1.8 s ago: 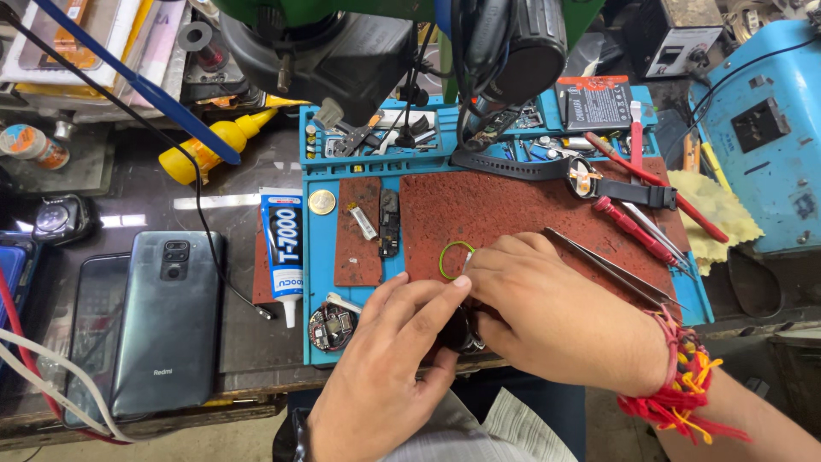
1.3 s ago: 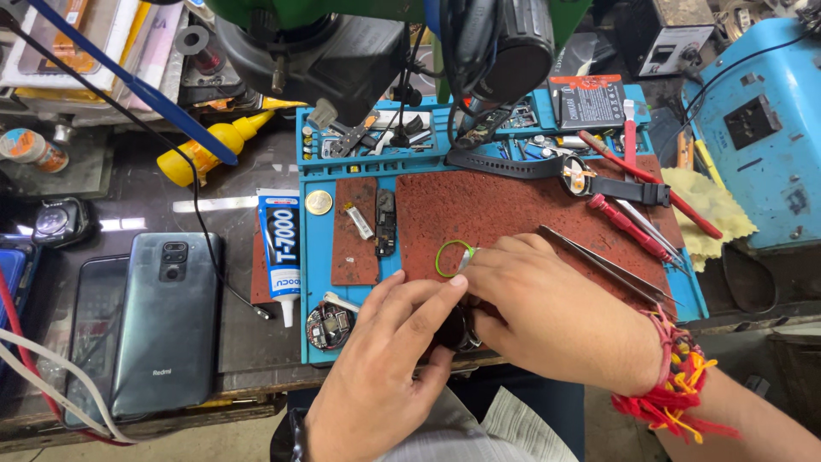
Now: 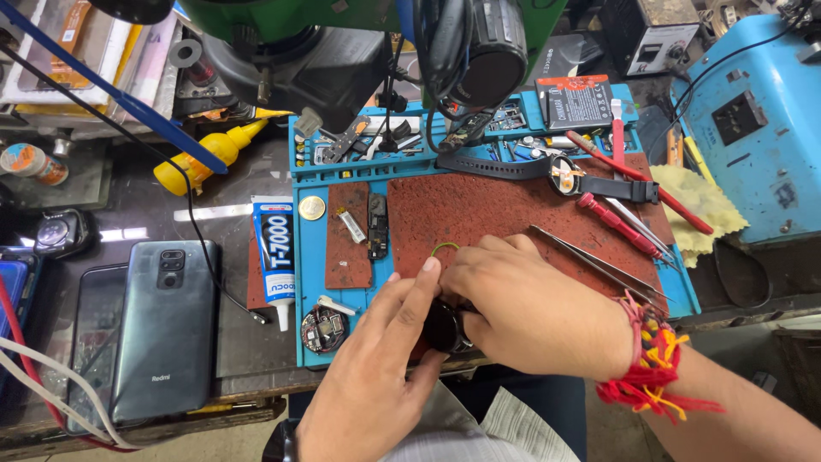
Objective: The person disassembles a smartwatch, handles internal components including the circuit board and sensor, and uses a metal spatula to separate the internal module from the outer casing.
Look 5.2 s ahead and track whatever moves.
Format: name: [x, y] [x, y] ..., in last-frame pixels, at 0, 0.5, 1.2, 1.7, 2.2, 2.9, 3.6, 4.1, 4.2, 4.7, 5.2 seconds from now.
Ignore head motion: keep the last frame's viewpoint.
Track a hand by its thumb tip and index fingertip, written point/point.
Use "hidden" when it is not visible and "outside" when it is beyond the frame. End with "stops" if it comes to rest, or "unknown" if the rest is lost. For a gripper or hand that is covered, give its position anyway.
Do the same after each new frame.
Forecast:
round black watch display: [439, 326] [434, 326] [407, 283] [421, 281] stops
black smartwatch casing: hidden [478, 293] [527, 294] [547, 289] [543, 327] [548, 369] [559, 416] [549, 426] [558, 429] [561, 442] [563, 445]
round watch circuit board module: [463, 332] [463, 332] [463, 332] [463, 332] [463, 332] [449, 337] [483, 372] [501, 387] [506, 393] [516, 409] [522, 414]
left hand: [438, 363]/[431, 260] [435, 361]/[426, 262] [421, 316]/[382, 225] [431, 312]/[407, 237] [442, 341]/[418, 300] [466, 348]/[447, 316] [484, 373]/[502, 341] [488, 409]/[503, 342] [498, 422]/[511, 349] [515, 433]/[520, 364] [516, 435]/[523, 371]
right hand: [475, 320]/[445, 295] [476, 318]/[461, 294] [538, 333]/[504, 261] [557, 333]/[519, 256] [536, 360]/[544, 304] [519, 396]/[561, 345] [532, 450]/[573, 392] [576, 459]/[559, 429] [575, 453]/[552, 412] outside/[564, 421] outside/[568, 427]

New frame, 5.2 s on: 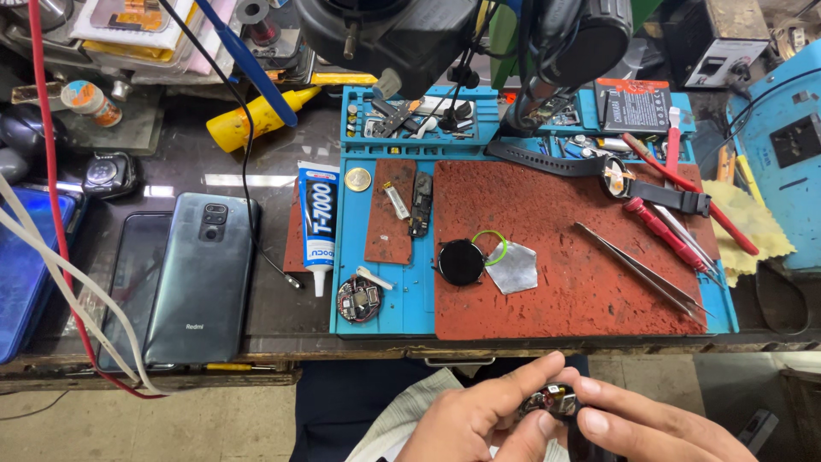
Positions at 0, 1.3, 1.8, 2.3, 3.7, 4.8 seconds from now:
black smartwatch casing: [586, 439] [582, 440] [590, 444] [575, 438] [559, 411] [577, 418]
round watch circuit board module: [550, 403] [565, 416] [578, 431] [559, 420] [533, 390] [545, 395]
left hand: [545, 421]/[556, 362] [545, 429]/[556, 376] [557, 437]/[569, 389] [543, 427]/[553, 380] [529, 400]/[547, 353] [533, 414]/[537, 348]
right hand: outside/[595, 422] [612, 429]/[595, 403] [612, 435]/[593, 409] [617, 434]/[594, 403] [554, 426]/[550, 372] [582, 451]/[584, 390]

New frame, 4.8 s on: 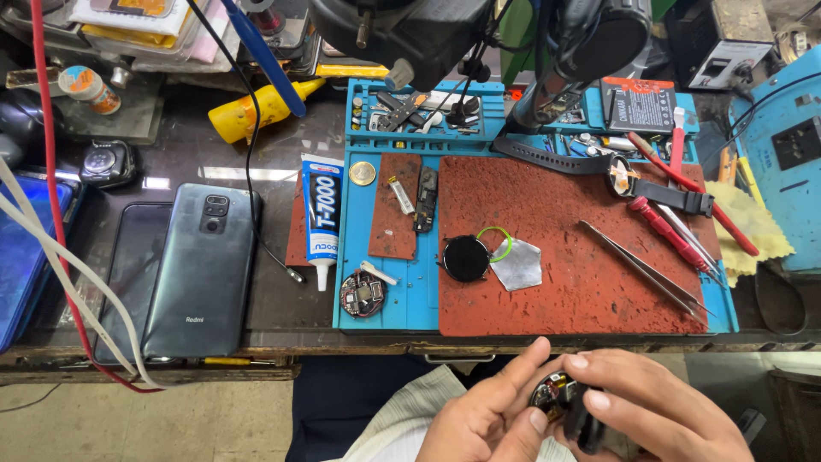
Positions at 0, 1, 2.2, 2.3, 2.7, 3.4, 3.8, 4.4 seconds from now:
black smartwatch casing: [584, 416] [535, 341] [509, 317] [509, 317] [511, 318] [517, 328] [533, 349] [559, 352]
round watch circuit board module: [552, 393] hidden hidden hidden hidden hidden hidden [527, 350]
metal tweezers: [643, 266] [643, 266] [691, 350] [687, 356] [677, 362] [694, 351] [565, 349] [600, 356]
left hand: [539, 411]/[544, 346] [580, 398]/[543, 293] [544, 366]/[535, 288] [543, 365]/[536, 289] [543, 366]/[537, 292] [550, 370]/[538, 294] [522, 383]/[544, 279] [507, 357]/[492, 264]
right hand: [589, 449]/[593, 388] [578, 401]/[593, 330] [627, 353]/[648, 330] [608, 354]/[630, 335] [590, 355]/[615, 342] [596, 360]/[598, 341] [523, 384]/[549, 308] [542, 387]/[572, 310]

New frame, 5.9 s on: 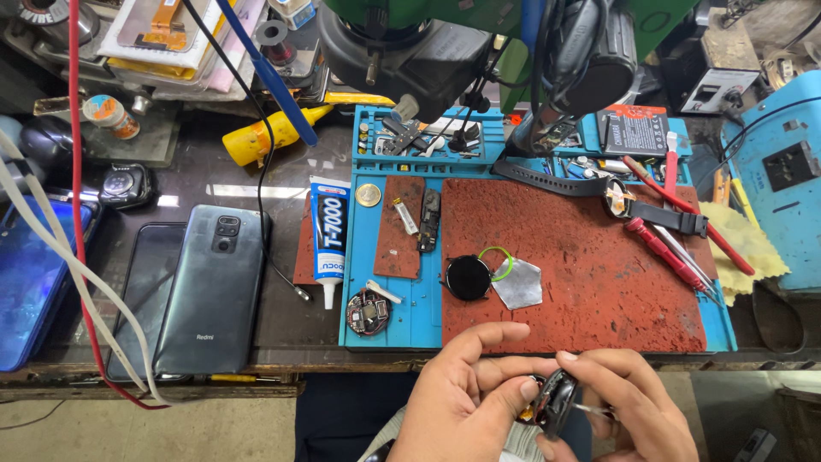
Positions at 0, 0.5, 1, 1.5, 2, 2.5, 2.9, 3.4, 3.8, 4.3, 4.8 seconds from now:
black smartwatch casing: [557, 403] [544, 402] [545, 396] [554, 392] [591, 431] [590, 405] [584, 398] [576, 400] stops
round watch circuit board module: [530, 399] [530, 395] [530, 391] [529, 387] [554, 412] [549, 410] [544, 411] stops
metal tweezers: [594, 411] [576, 400] [571, 397] [589, 400] [613, 403] [637, 405] [625, 386] [617, 388] [616, 388] [614, 385] [622, 389]
left hand: [527, 382]/[525, 333] [523, 379]/[527, 343] [522, 377]/[530, 336] [522, 386]/[523, 320] [535, 418]/[536, 339] [539, 431]/[532, 337] [539, 422]/[532, 344] [531, 419]/[526, 346] stops
right hand: [539, 435]/[568, 358] [531, 441]/[556, 357] [530, 432]/[557, 349] [538, 422]/[568, 347] [580, 433]/[604, 378] [570, 444]/[587, 356] [574, 442]/[576, 356] [566, 447]/[569, 361] [565, 448]/[568, 362] [564, 444]/[568, 360] [565, 449]/[574, 362]

